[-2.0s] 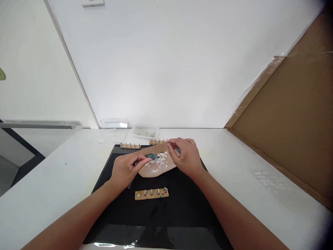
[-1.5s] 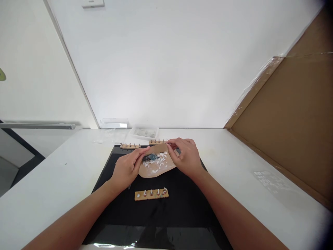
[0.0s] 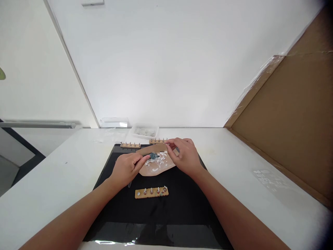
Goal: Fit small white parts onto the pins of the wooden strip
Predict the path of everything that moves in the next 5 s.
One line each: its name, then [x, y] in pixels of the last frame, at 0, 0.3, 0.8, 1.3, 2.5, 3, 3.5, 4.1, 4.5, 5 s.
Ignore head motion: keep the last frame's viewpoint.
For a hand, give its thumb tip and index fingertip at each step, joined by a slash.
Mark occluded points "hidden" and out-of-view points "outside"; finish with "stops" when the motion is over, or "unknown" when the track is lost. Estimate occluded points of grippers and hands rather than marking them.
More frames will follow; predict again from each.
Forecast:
small metal pin: hidden hidden [179, 134] hidden hidden hidden hidden [158, 175] [157, 179] [148, 176]
left hand: [148, 157]/[139, 168] [144, 154]/[141, 166] [144, 152]/[146, 157] [143, 153]/[145, 144] [143, 158]/[147, 154] [143, 159]/[147, 158] [145, 160]/[148, 158] [155, 176]/[160, 171] [154, 183]/[160, 180] [140, 153]/[148, 159]
right hand: [168, 145]/[166, 144] [168, 145]/[165, 145] [181, 137]/[178, 140] [170, 152]/[175, 165] [180, 188]/[181, 194] [179, 185]/[183, 192] [173, 174]/[183, 185] [157, 182]/[159, 184] [158, 184]/[159, 180] [150, 178]/[151, 179]

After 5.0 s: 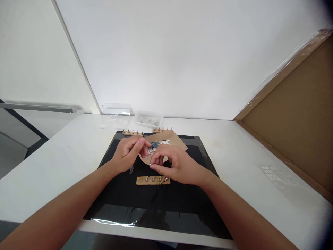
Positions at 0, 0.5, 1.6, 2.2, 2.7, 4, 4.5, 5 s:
small metal pin: [150, 165] [139, 180] stops
clear sheet of white tabs: [279, 176] [279, 176] [279, 176] [279, 176] [279, 176] [282, 191] hidden hidden
left hand: [144, 140]/[151, 147] [139, 136]/[143, 142] [143, 144]/[144, 143] [142, 142]/[144, 141] [144, 144]/[145, 143] [145, 145]/[147, 144] [145, 146]/[144, 141] [147, 150]/[149, 147]
right hand: [153, 166]/[154, 167] [142, 180]/[142, 183] [139, 181]/[142, 180] [211, 125]/[199, 113] [188, 138]/[202, 134] [264, 210]/[257, 188] unknown

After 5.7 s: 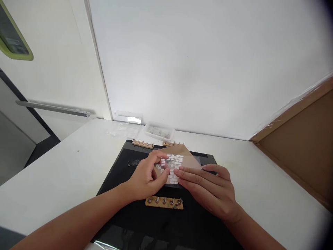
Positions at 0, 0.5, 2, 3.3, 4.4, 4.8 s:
clear sheet of white tabs: [172, 169] [177, 168] [183, 160] [215, 158] [209, 159] [209, 159]
small white tab: hidden hidden hidden [169, 163] [177, 174] [177, 174]
left hand: [169, 170]/[168, 159] [174, 178]/[170, 171] [170, 168]/[172, 165] [170, 162]/[167, 161] [177, 175]/[179, 173] [177, 176]/[179, 173]
right hand: [189, 183]/[181, 183] [190, 176]/[191, 183] [195, 170]/[197, 180] [221, 154]/[219, 154] [181, 176]/[180, 173] [182, 176]/[179, 174]

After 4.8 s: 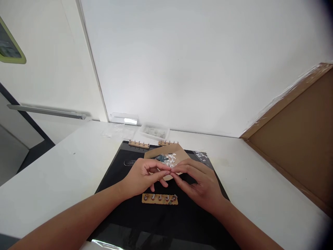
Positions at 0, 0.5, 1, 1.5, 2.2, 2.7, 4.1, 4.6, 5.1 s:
small white tab: [171, 171] [171, 176] [171, 176] [172, 177] [170, 174] [153, 191] [145, 194] stops
left hand: [170, 173]/[172, 170] [172, 177]/[173, 176] [171, 177]/[172, 175] [172, 180]/[171, 178] [165, 173]/[170, 171] [145, 202]/[145, 190] [144, 197]/[147, 199] stops
right hand: [175, 173]/[172, 170] [176, 177]/[173, 178] [176, 178]/[173, 177] [174, 176]/[174, 180] [174, 176]/[172, 178] [157, 189]/[157, 191] [149, 194]/[148, 195] [149, 195]/[148, 196] [149, 198]/[147, 199]

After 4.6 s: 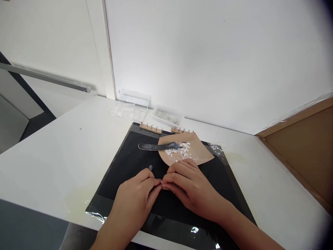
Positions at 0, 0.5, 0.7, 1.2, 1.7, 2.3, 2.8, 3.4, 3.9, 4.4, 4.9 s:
small metal pin: [162, 183] [162, 184] [162, 184] [162, 184] [161, 184] [158, 181] [224, 173] [202, 169] [209, 167] [210, 168] [207, 168]
small white tab: [161, 181] [162, 183] [162, 183] [161, 182] [160, 183] [158, 179] [222, 171] [200, 169] [207, 166] hidden hidden
left hand: [158, 184]/[161, 185] [158, 183]/[162, 184] [158, 183]/[161, 185] [154, 184]/[159, 186] [159, 184]/[159, 187] [157, 183]/[158, 183] [216, 172]/[222, 172] [195, 165]/[207, 166] [191, 156]/[202, 155] [200, 171]/[217, 171] [199, 166]/[206, 164]
right hand: [167, 183]/[165, 184] [168, 186]/[165, 187] [167, 186]/[163, 183] [166, 189]/[162, 188] [180, 179]/[169, 180] [181, 182]/[173, 178] [197, 179]/[194, 171] [201, 171]/[195, 168] [213, 170]/[203, 173] [208, 170]/[205, 179] [206, 170]/[203, 181]

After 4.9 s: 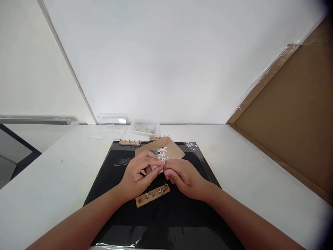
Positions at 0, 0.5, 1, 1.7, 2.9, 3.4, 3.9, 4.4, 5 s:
right hand: [165, 169]/[169, 180] [165, 167]/[169, 179] [170, 164]/[173, 181] [168, 163]/[172, 181] [165, 162]/[171, 180] [166, 161]/[169, 177] [165, 162]/[168, 177] [165, 166]/[162, 173] [164, 166]/[163, 174]

